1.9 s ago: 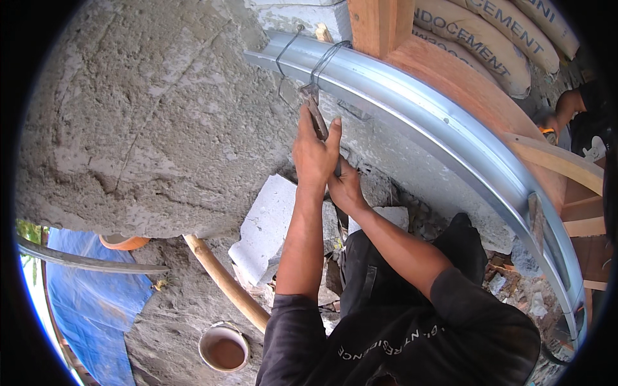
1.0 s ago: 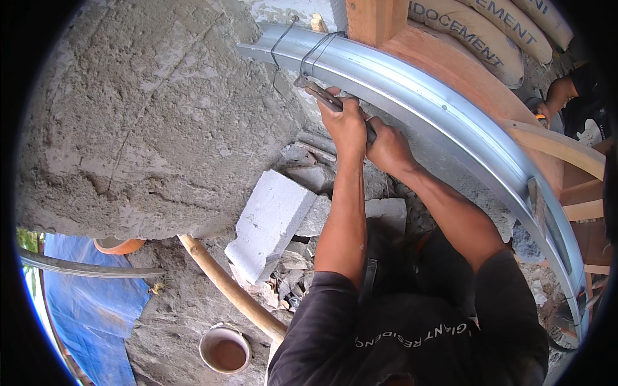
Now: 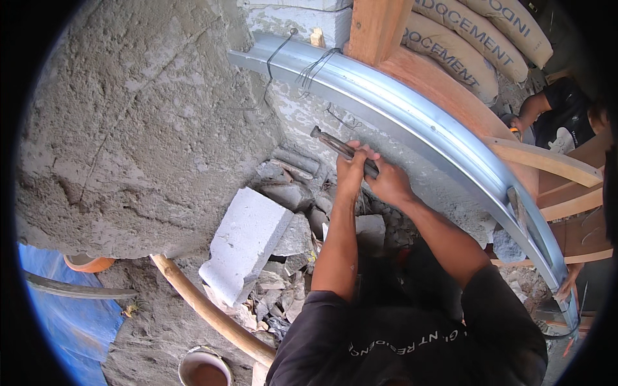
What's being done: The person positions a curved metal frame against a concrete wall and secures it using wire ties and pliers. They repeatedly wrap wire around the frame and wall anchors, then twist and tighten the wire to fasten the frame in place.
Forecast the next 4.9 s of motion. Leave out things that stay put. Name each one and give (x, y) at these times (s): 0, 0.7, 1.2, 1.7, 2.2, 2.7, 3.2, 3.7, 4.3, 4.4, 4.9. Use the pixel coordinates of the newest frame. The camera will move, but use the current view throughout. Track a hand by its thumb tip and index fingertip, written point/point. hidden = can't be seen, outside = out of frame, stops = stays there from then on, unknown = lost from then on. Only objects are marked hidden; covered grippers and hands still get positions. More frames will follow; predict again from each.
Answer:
metal pincer pliers: (343, 150) (358, 207) (357, 197) (362, 205) (356, 205) (358, 210) (357, 212) (360, 212) (365, 213) (366, 213) (365, 228)
piece of tie wire: (316, 66) (329, 45) (324, 39) (324, 39) (324, 39) (324, 39) (327, 42) (344, 23) (330, 32) stops
left hand: (361, 148)/(355, 140) (319, 45)/(303, 45) (300, 93)/(278, 83) (330, 113)/(327, 106) (329, 111)/(328, 110) (321, 48)/(314, 16) (315, 43)/(302, 38) (328, 25)/(328, 25) (333, 17)/outside (309, 32)/(282, 22) outside
right hand: (364, 174)/(374, 165) (365, 226)/(368, 227) (365, 222)/(368, 225) (366, 224)/(368, 224) (364, 226)/(367, 226) (368, 233)/(371, 232) (369, 235)/(369, 232) (371, 235)/(372, 233) (375, 237)/(373, 231) (376, 237)/(377, 237) (379, 251)/(380, 252)

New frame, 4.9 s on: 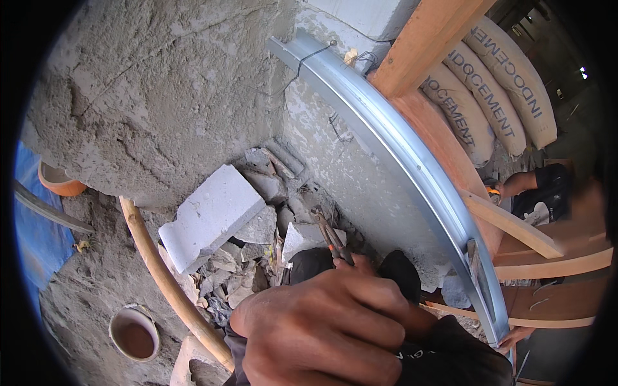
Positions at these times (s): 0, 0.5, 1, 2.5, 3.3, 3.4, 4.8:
metal pincer pliers: (332, 237) (341, 312) (469, 252) hidden (464, 156) (460, 161) (460, 161)
piece of tie wire: (365, 59) (319, 167) (265, 304) hidden hidden hidden hidden
right hand: (339, 262)/(339, 264) (352, 336)/(352, 334) (482, 292)/(461, 302) unknown

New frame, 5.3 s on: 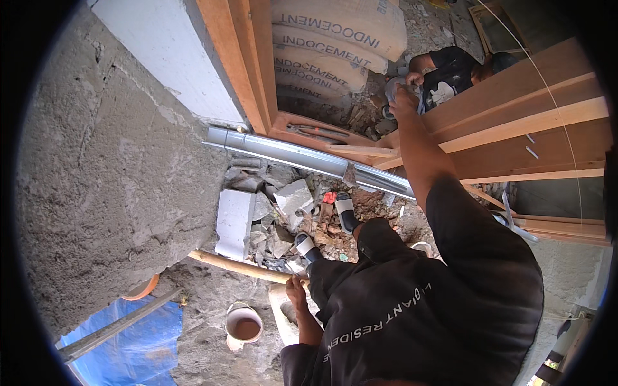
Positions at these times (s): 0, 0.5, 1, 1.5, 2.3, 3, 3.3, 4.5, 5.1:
hatchet with metal handle: (369, 179) (369, 179) (369, 179) (376, 176) (382, 184) (362, 205) (357, 198) (189, 178) (180, 217)
rusty machete with wooden handle: hidden (386, 137) (327, 261) (256, 267) (220, 241) (224, 186) (224, 191) (211, 188) (211, 181)
left hand: (293, 275)/(297, 276) (303, 224)/(289, 212) (326, 256)/(324, 242) (249, 266)/(243, 268) (210, 262)/(209, 261) (212, 201)/(219, 195) (210, 212)/(220, 205) (196, 192)/(206, 188) (197, 172)/(206, 171)
right hand: (395, 81)/(405, 94) (367, 135)/(390, 120) (369, 235)/(367, 215) (388, 182)/(389, 173) (396, 191)/(399, 182) (379, 215)/(385, 208) (376, 205)/(380, 196) (207, 192)/(203, 168) (178, 217)/(163, 219)

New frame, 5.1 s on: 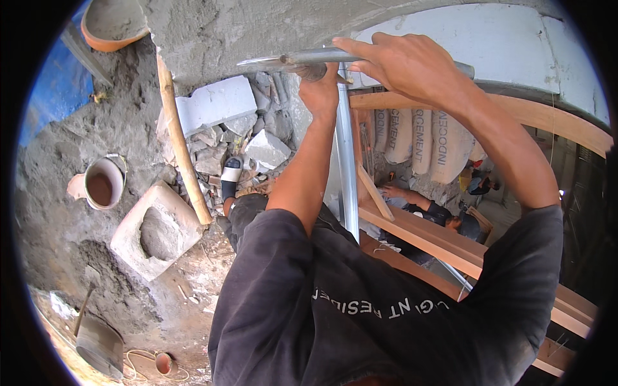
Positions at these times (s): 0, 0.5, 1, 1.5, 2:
hatchet with metal handle: (323, 56) (329, 33) (359, 68) (362, 53) (411, 48)
rusty machete with wooden handle: (319, 72) (329, 62) (340, 58) (342, 66) (355, 64)
left hand: (334, 57)/(323, 63) (355, 55)/(337, 60) (363, 63)/(351, 63) (369, 61)/(350, 63) (368, 54)/(353, 62)
right hand: (356, 65)/(337, 38) (386, 67)/(369, 31) (388, 82)/(378, 56) (401, 80)/(392, 52) (434, 82)/(432, 53)

